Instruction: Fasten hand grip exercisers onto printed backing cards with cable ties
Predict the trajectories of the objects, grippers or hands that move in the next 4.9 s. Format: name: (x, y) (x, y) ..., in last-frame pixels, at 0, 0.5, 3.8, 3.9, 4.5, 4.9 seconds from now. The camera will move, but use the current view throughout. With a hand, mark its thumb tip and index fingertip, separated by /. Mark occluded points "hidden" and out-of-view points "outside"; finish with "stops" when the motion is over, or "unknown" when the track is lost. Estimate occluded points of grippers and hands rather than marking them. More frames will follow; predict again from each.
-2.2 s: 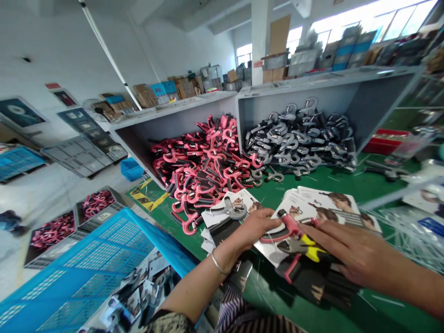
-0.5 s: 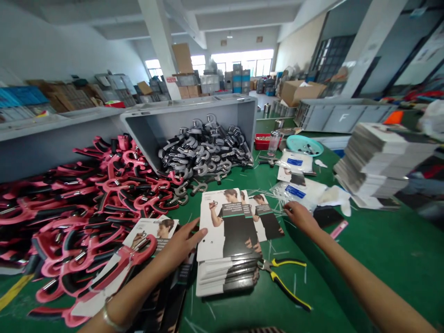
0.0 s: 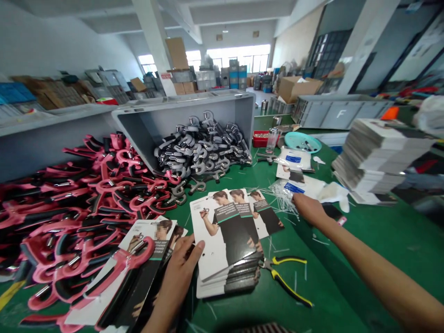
printed backing card: (221, 231) (205, 223) (219, 247) (212, 258) (208, 263) (205, 265)
white cable tie: (290, 196) (241, 237) (261, 219) (240, 218) (207, 238) (197, 251)
left hand: (203, 243)/(204, 235) (214, 265)/(229, 245) (201, 260)/(200, 245) (194, 272)/(194, 254) unknown
right hand: (293, 201)/(293, 203) (253, 231)/(258, 237) (256, 221)/(255, 224) (231, 225)/(231, 228) (198, 248)/(198, 250) (197, 250)/(197, 253)

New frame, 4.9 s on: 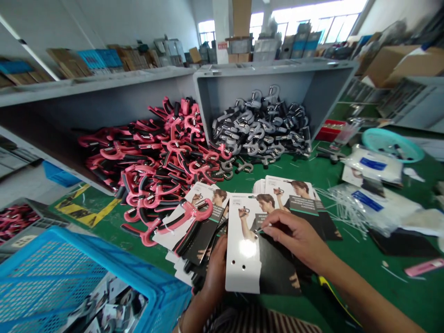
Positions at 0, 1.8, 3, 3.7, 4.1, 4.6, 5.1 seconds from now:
printed backing card: (260, 243) (254, 236) (281, 219) (285, 242) (283, 237) (276, 237) (278, 238)
white cable tie: (264, 228) (274, 226) (293, 208) hidden hidden hidden hidden
white cable tie: hidden hidden (416, 225) (276, 188) (312, 183) (273, 199) (260, 211)
left hand: (241, 255)/(242, 243) (238, 224)/(235, 214) (256, 223)/(252, 210) (265, 212)/(268, 213) (243, 221)/(233, 206) (236, 219)/(240, 213) (241, 233)/(239, 230)
right hand: (265, 228)/(263, 231) (276, 221)/(277, 225) (443, 216)/(429, 217) (278, 186)/(274, 186) (293, 193)/(289, 194) (264, 202)/(259, 204) (261, 210)/(259, 211)

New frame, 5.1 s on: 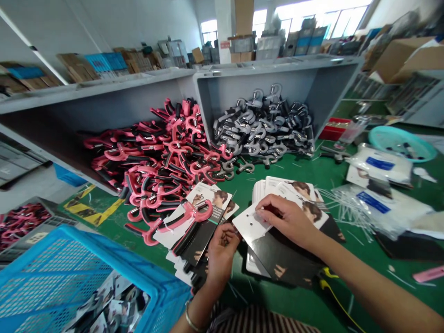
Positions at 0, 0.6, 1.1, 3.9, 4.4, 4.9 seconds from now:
printed backing card: (276, 240) (274, 237) (277, 231) (285, 225) (286, 236) (286, 236)
pink and black hand grip: hidden hidden hidden (210, 162) (310, 202) (291, 227)
white cable tie: (258, 213) (255, 210) (259, 208) (294, 242) (299, 250) (304, 260)
left hand: (240, 234)/(238, 232) (241, 227)/(248, 223) (249, 220)/(257, 216) (216, 161)/(212, 158) (298, 193)/(291, 179) (270, 207)/(278, 203)
right hand: (259, 212)/(257, 213) (259, 208)/(257, 209) (263, 205)/(261, 207) (299, 269)/(288, 256) (349, 229)/(344, 230) (317, 248)/(315, 244)

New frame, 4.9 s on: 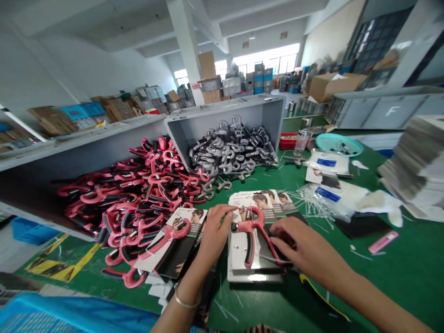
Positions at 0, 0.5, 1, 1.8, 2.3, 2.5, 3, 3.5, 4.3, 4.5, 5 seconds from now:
white cable tie: (263, 251) (266, 258) (266, 258) (266, 258) hidden hidden hidden hidden (242, 248) stops
left hand: (235, 214)/(241, 210) (254, 220)/(258, 220) (254, 219)/(256, 219) (253, 219)/(256, 222) (251, 262)/(241, 241) (240, 254)/(241, 248) (237, 252)/(239, 253) (246, 246)/(245, 246) (237, 247)/(239, 247) stops
right hand: (272, 239)/(272, 237) (259, 222)/(258, 226) (256, 229)/(256, 237) (259, 220)/(255, 214) (262, 242)/(257, 242) (255, 264)/(253, 265) (251, 255)/(253, 259) (253, 249)/(252, 252) (248, 249)/(251, 254) stops

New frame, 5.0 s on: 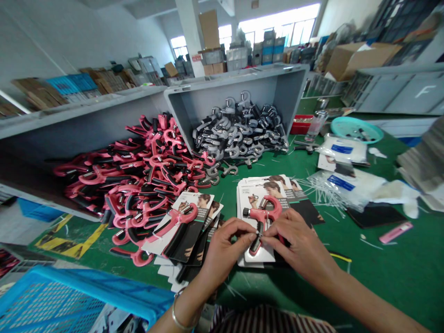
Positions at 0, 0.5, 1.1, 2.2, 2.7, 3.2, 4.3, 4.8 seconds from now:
yellow-handled cutting pliers: (333, 259) (333, 259) (333, 259) (333, 259) (316, 262) (373, 243) (290, 214) (286, 211)
printed backing card: (268, 225) (268, 225) (269, 224) (264, 225) (262, 227) (256, 224) (266, 227) (266, 224)
pink and black hand grip: (264, 216) (263, 216) (263, 212) (259, 212) (257, 216) (255, 212) (261, 211) (263, 210)
left hand: (254, 234)/(256, 236) (257, 238)/(259, 239) (260, 242)/(259, 246) (246, 237)/(243, 227) (238, 228)/(231, 213) (241, 212)/(237, 205) (245, 208)/(243, 201) (250, 209)/(247, 199)
right hand: (263, 236)/(266, 241) (261, 240)/(265, 246) (263, 240)/(264, 244) (261, 239)/(259, 243) (321, 270)/(326, 243) (375, 263)/(344, 252) (302, 221)/(284, 206) (303, 211)/(277, 205)

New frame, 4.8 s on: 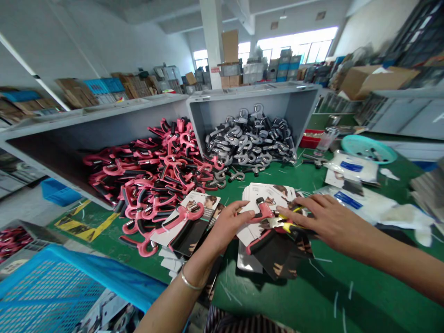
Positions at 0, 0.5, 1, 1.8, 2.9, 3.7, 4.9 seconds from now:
yellow-handled cutting pliers: (290, 220) (281, 224) (279, 229) (313, 281) stops
printed backing card: (269, 233) (271, 236) (270, 237) (180, 220) stops
pink and black hand grip: (267, 217) (268, 219) (267, 220) (178, 217) stops
printed backing card: (312, 219) (312, 219) (312, 219) (312, 219) (343, 197) hidden hidden
white cable tie: hidden hidden hidden hidden hidden (315, 194) (292, 220)
right hand: (307, 222)/(281, 212) (295, 214)/(268, 214) (298, 232)/(273, 214) (333, 239)/(328, 234) (354, 203)/(354, 211) (315, 204)/(313, 205) (292, 225)/(290, 231)

